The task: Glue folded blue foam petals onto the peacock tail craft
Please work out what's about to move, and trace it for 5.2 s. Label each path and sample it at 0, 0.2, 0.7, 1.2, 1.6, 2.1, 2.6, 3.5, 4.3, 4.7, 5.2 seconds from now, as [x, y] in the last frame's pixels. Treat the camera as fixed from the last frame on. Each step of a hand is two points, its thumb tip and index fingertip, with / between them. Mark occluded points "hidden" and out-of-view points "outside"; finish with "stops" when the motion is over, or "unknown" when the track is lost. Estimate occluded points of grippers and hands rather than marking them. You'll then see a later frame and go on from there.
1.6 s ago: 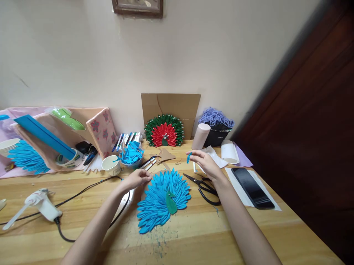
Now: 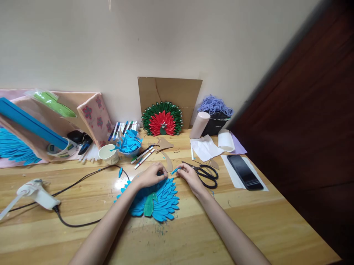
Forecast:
blue foam peacock craft: [152, 198] [153, 198] [156, 198] [157, 199] [157, 199] [157, 200] [157, 199] [157, 200] stops
folded blue foam petal: [175, 171] [175, 171] [175, 171] [176, 173] [174, 175] [174, 176] [174, 176] [173, 177] stops
right hand: [177, 170]/[178, 168] [177, 170]/[177, 168] [177, 170]/[177, 168] [178, 170]/[178, 169] [176, 173]/[175, 172] [175, 175]/[174, 173] [174, 176]/[174, 174] [174, 176]/[174, 174] stops

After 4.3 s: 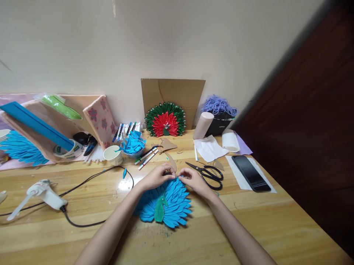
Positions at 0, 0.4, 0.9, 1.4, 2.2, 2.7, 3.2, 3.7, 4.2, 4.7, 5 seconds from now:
blue foam peacock craft: [162, 202] [162, 201] [163, 203] [163, 192] [163, 190] [164, 189] [166, 190] [168, 190] stops
left hand: [176, 177]/[176, 177] [176, 176]/[176, 177] [177, 177]/[177, 177] [171, 168]/[171, 169] [161, 155]/[161, 157] [160, 155]/[160, 159] [162, 156]/[162, 158] [161, 157]/[159, 159] [164, 159]/[159, 162] [164, 157]/[160, 159] [164, 157]/[161, 160]
right hand: [178, 177]/[178, 176] [178, 177]/[178, 176] [178, 178]/[178, 178] [183, 168]/[179, 169] [180, 174]/[176, 170] [177, 177]/[175, 172] [179, 176]/[177, 172] [181, 173]/[178, 167] [183, 169]/[180, 166] [182, 171]/[179, 167] [182, 172]/[179, 167]

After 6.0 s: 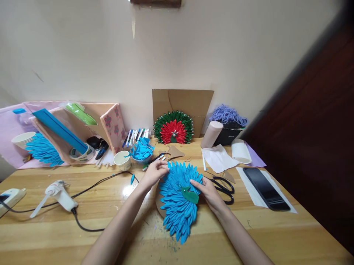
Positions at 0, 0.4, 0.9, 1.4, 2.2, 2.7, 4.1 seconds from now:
blue foam peacock craft: [180, 199] [180, 199] [178, 205] [195, 187] [172, 200] [172, 192] [174, 188]
folded blue foam petal: [132, 180] [132, 180] [132, 180] [132, 180] [132, 180] hidden [34, 207]
left hand: [171, 170]/[170, 165] [171, 170]/[170, 165] [168, 167]/[169, 165] [154, 171]/[155, 168] [137, 172]/[136, 176] [134, 179]/[131, 175] [31, 205]/[35, 204]
right hand: [191, 180]/[188, 176] [191, 181]/[188, 176] [190, 187]/[186, 184] [210, 177]/[205, 175] [191, 190]/[186, 187] [190, 187]/[187, 187] [67, 207]/[70, 207]

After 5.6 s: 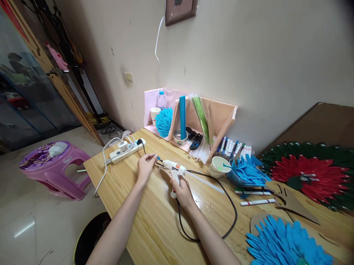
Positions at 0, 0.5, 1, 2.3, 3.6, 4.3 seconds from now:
folded blue foam petal: [158, 158] [158, 158] [157, 157] [148, 158] [324, 210] [319, 210]
white hot glue gun: [174, 172] [175, 171] [175, 172] [164, 162] [191, 167] [191, 167]
left hand: [158, 155]/[157, 156] [158, 155]/[156, 156] [158, 155]/[156, 155] [147, 157]/[145, 155] [332, 211]/[309, 203] [318, 211]/[305, 205]
right hand: [172, 177]/[170, 180] [173, 177]/[170, 179] [172, 177]/[169, 179] [161, 170]/[165, 165] [346, 239]/[336, 237] [327, 231]/[316, 210]

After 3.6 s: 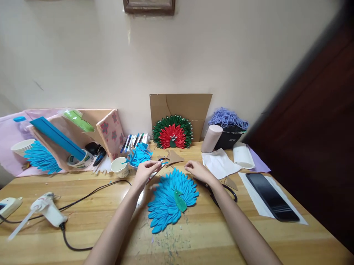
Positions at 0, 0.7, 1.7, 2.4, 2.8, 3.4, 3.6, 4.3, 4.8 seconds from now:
blue foam peacock craft: [172, 199] [172, 199] [171, 201] [170, 210] [170, 208] [171, 203] [171, 205] [169, 208] [169, 208]
folded blue foam petal: [164, 163] [162, 166] [163, 174] [163, 172] [160, 168] [159, 170] [162, 171] [163, 176] [164, 176]
left hand: [163, 163]/[162, 163] [159, 167]/[160, 166] [162, 173]/[162, 171] [163, 172]/[162, 171] [159, 168]/[160, 167] [156, 167]/[161, 167] [158, 167]/[164, 167] [160, 171]/[167, 171] [162, 171]/[167, 168]
right hand: [185, 168]/[185, 169] [172, 173]/[171, 163] [176, 183]/[180, 174] [179, 186]/[179, 175] [179, 183]/[176, 173] [179, 176]/[178, 169] [178, 177]/[177, 171] stops

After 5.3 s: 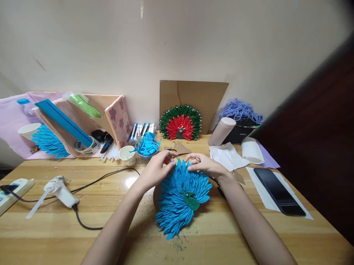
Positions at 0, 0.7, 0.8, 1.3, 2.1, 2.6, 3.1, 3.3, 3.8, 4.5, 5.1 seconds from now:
blue foam peacock craft: [181, 197] [181, 196] [181, 196] [180, 197] [179, 192] [179, 192] [180, 191] [180, 191] [180, 191] [179, 191] [181, 179]
left hand: [176, 162]/[180, 157] [177, 162]/[180, 155] [177, 162]/[180, 156] [177, 162]/[181, 156] [177, 164]/[176, 165] [176, 165]/[175, 167] [176, 164]/[174, 168] [176, 164]/[174, 169] [177, 164]/[175, 168] [180, 163]/[177, 167] [171, 152]/[171, 159]
right hand: [187, 170]/[185, 163] [188, 170]/[185, 163] [187, 170]/[185, 163] [187, 170]/[185, 163] [187, 167]/[185, 161] [187, 167]/[185, 161] [187, 166]/[186, 161] [187, 166]/[186, 161] [187, 165]/[186, 160] [187, 167]/[186, 161] [193, 161]/[193, 159]

